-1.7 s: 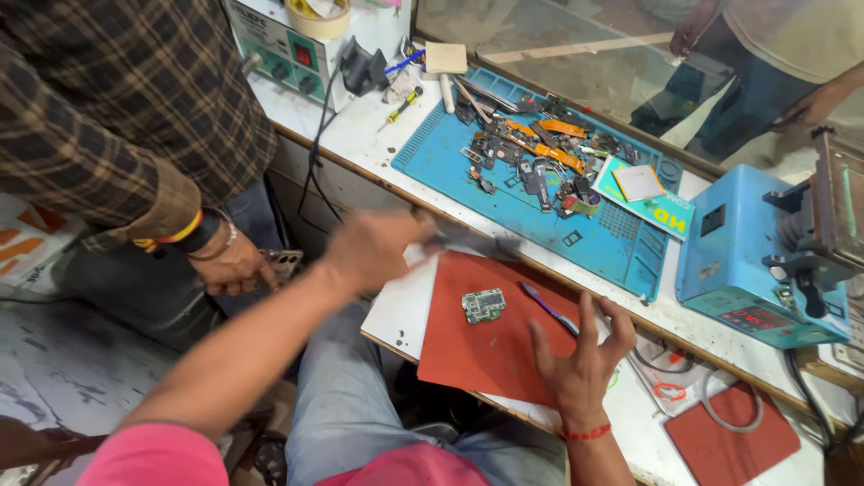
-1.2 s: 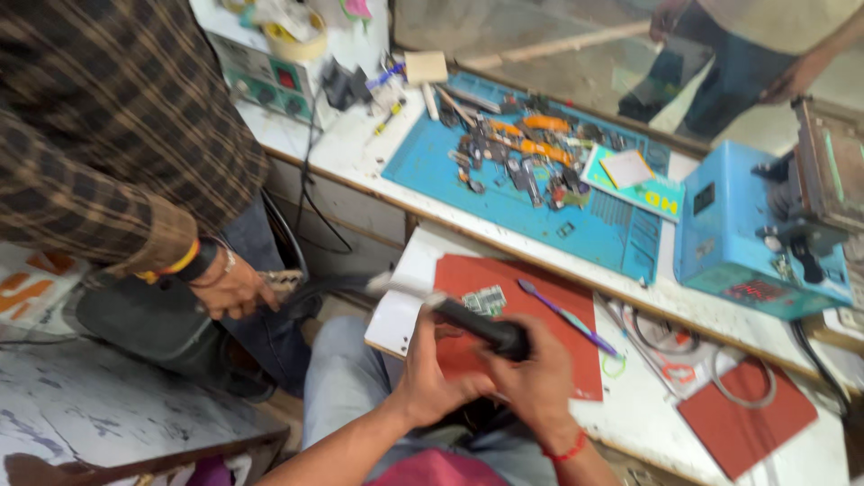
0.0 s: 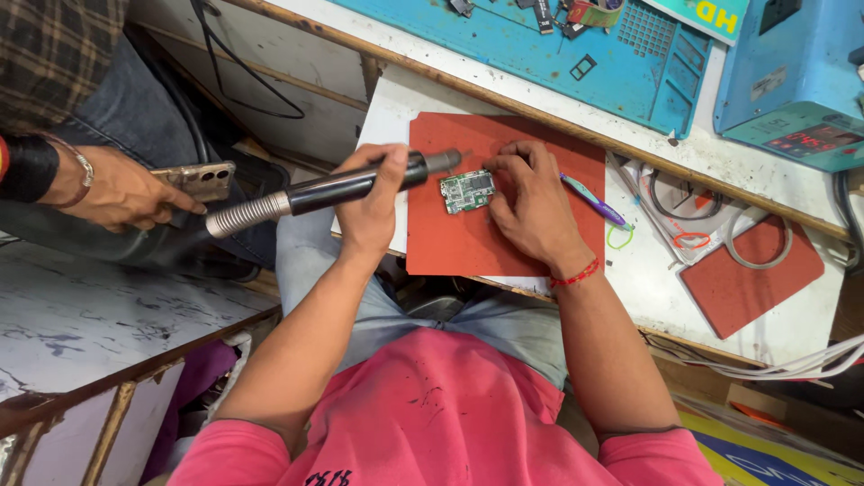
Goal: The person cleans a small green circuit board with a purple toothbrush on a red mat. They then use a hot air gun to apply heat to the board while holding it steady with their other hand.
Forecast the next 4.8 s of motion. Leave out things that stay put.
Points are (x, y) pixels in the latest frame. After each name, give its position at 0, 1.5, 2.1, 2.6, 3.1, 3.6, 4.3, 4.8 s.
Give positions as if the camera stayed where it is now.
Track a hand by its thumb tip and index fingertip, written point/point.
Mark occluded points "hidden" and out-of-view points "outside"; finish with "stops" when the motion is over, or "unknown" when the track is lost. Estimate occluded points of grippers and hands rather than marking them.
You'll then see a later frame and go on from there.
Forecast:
black hot air gun: (344, 186) (356, 190) (358, 212) (375, 201) (373, 195) (366, 190) (377, 200) (373, 205)
left hand: (412, 161)/(418, 160) (422, 167)/(420, 165) (421, 188)/(421, 191) (426, 178)/(428, 175) (427, 176)/(427, 177) (424, 172)/(423, 175) (436, 179)/(432, 180) (435, 175)/(431, 172)
right hand: (499, 196)/(490, 162) (497, 195)/(493, 166) (499, 203)/(495, 173) (505, 202)/(502, 172) stops

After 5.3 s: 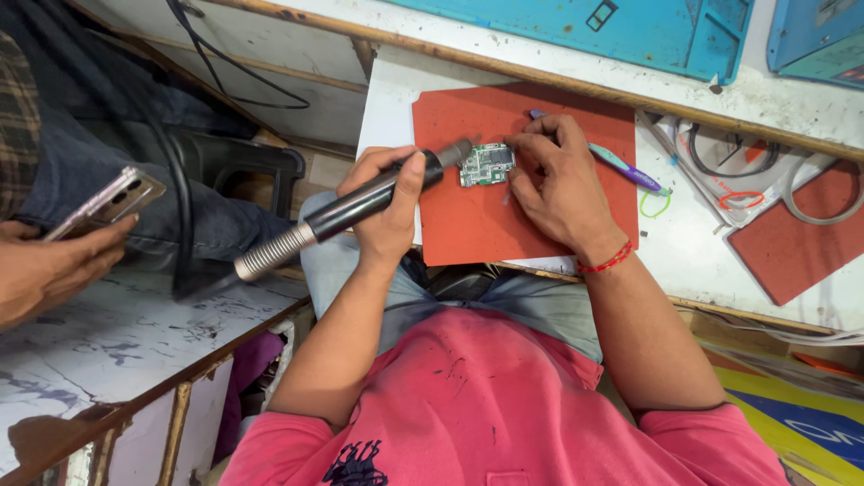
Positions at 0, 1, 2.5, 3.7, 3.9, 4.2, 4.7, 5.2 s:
black hot air gun: (362, 203) (363, 203) (359, 197) (361, 200) (367, 185) (351, 190) (342, 193) (342, 189)
left hand: (426, 166)/(421, 160) (418, 176)/(413, 167) (426, 167)/(418, 159) (430, 172)/(426, 166) (423, 155)/(419, 155) (418, 159)/(414, 154) (409, 151)/(406, 147) (407, 152)/(406, 149)

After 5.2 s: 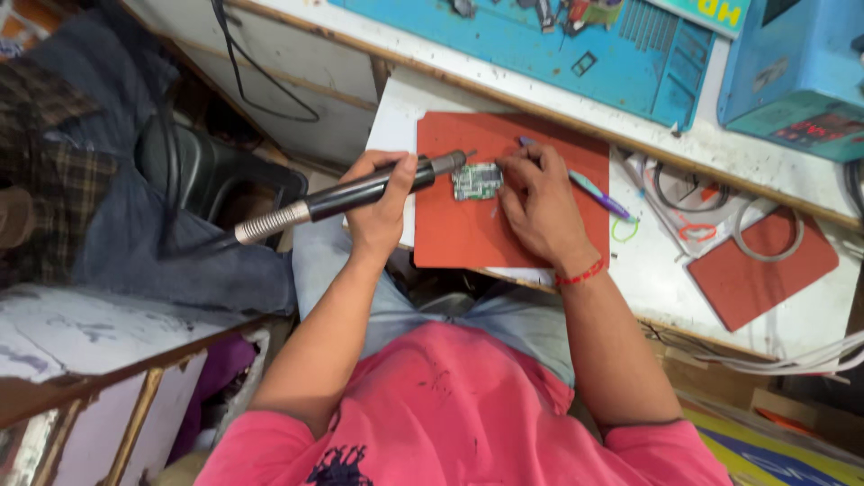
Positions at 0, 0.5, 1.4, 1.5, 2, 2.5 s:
black hot air gun: (358, 194) (365, 195) (363, 196) (377, 205) (411, 192) outside
left hand: (418, 168)/(417, 168) (426, 169)/(419, 166) (426, 175)/(418, 172) (435, 183)/(422, 175) (366, 200)/(374, 180) outside
right hand: (502, 191)/(500, 162) (503, 188)/(500, 159) (499, 196)/(493, 165) (497, 199)/(493, 154) (475, 201)/(473, 154) (486, 191)/(500, 143)

